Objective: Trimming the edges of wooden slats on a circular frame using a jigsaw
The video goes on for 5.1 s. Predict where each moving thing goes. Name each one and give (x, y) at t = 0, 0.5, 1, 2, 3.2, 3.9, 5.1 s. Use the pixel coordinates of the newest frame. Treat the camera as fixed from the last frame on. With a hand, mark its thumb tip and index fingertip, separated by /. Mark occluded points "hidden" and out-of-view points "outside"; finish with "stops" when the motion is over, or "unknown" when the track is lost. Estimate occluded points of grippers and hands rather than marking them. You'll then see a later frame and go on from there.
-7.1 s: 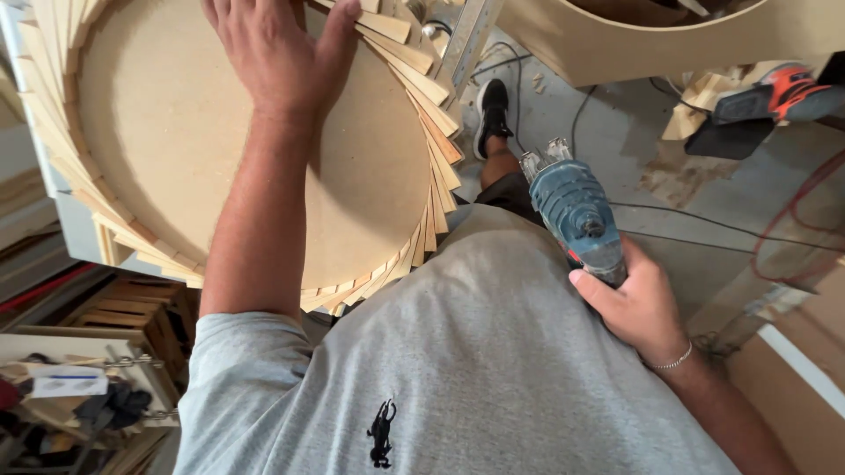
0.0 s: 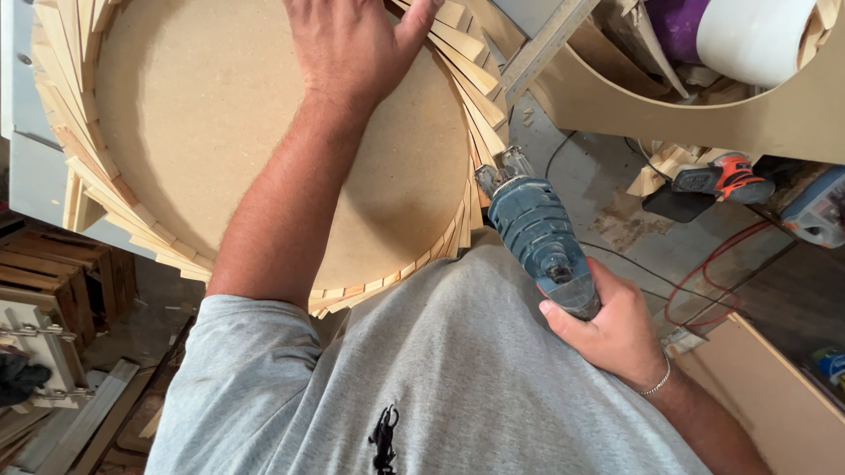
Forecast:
blue jigsaw: (539, 237) (538, 235) (593, 257) (668, 280) (666, 270) (661, 254) (660, 251)
round wooden frame with angled slats: (273, 116) (273, 116) (273, 116) (273, 116) (273, 116) (317, 137) (319, 151)
right hand: (547, 304)/(552, 280) (546, 302)/(553, 271) (591, 313)/(598, 288) (666, 322)/(653, 294) (669, 313)/(660, 277) (675, 288)/(667, 259) (676, 299)/(675, 255)

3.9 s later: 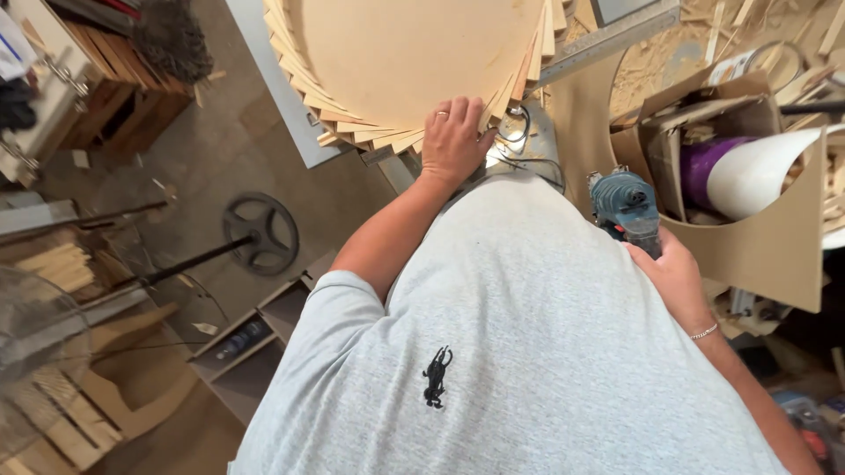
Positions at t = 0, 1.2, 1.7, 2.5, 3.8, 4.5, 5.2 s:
blue jigsaw: (626, 211) (629, 181) (526, 166) (504, 126) (515, 123) stops
round wooden frame with angled slats: (412, 20) (410, 18) outside outside outside stops
left hand: (494, 132)/(477, 106) (459, 153)/(457, 110) (476, 119)/(481, 88) (503, 99)/(521, 53) (520, 67)/(526, 52) stops
right hand: (626, 245)/(628, 228) (625, 224)/(639, 202) (511, 204)/(525, 196) (479, 157)/(487, 163) (480, 146)/(504, 149) (480, 155)/(500, 163) (489, 156)/(504, 153)

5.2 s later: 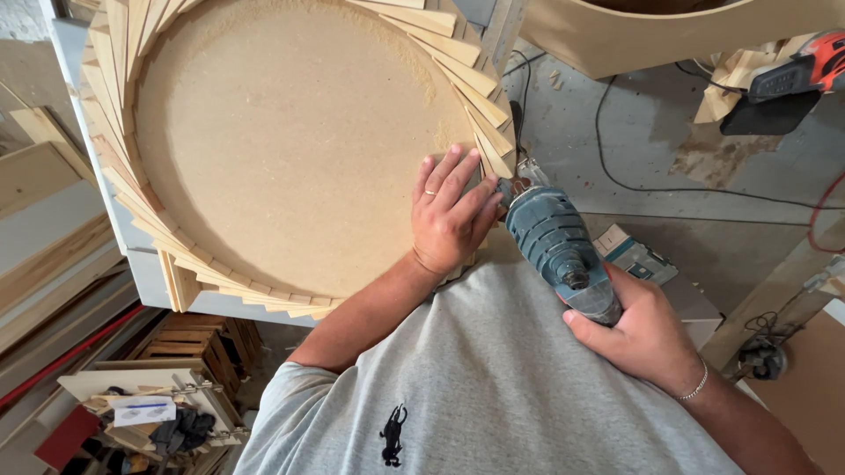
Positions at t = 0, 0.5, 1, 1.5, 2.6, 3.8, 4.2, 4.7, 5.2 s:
blue jigsaw: (557, 248) (561, 244) (557, 244) (556, 240) (554, 233) (578, 245) (581, 251) (572, 237) (574, 240)
left hand: (498, 193)/(495, 181) (497, 193)/(495, 177) (502, 193)/(491, 176) (499, 191)/(489, 176) (492, 184)/(484, 175) (510, 196)/(482, 178) (526, 215)/(496, 199) (507, 183)/(500, 181) (508, 183)/(500, 189)
right hand: (572, 314)/(574, 284) (576, 312)/(578, 285) (566, 310)/(581, 286) (564, 306)/(578, 283) (568, 300)/(582, 275) (593, 311)/(593, 282) (596, 321)/(603, 294) (585, 304)/(604, 280) (592, 308)/(595, 285)

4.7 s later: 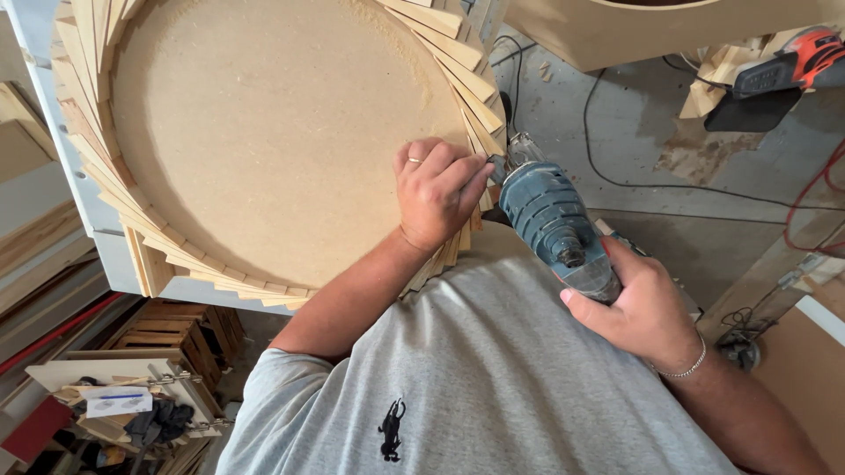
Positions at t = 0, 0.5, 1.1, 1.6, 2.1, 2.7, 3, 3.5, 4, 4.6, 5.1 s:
blue jigsaw: (554, 222) (556, 226) (554, 224) (551, 220) (549, 218) (549, 210) (550, 207) (548, 203) (547, 202) (549, 203) (618, 205)
left hand: (489, 164)/(482, 163) (491, 164)/(482, 171) (487, 160)/(480, 166) (484, 162)/(480, 158) (485, 157)/(479, 154) (482, 154)/(477, 150) (479, 153)/(475, 149) (476, 151)/(471, 147) (475, 150)/(471, 149) (476, 151)/(472, 150) (505, 175)/(453, 119)
right hand: (565, 289)/(585, 266) (573, 294)/(576, 271) (569, 291)/(577, 267) (556, 285)/(573, 264) (555, 286)/(574, 264) (562, 276)/(582, 253) (566, 278)/(576, 251) (566, 275)/(576, 245) (565, 274)/(575, 249) (568, 274)/(577, 247) (624, 265)/(630, 238)

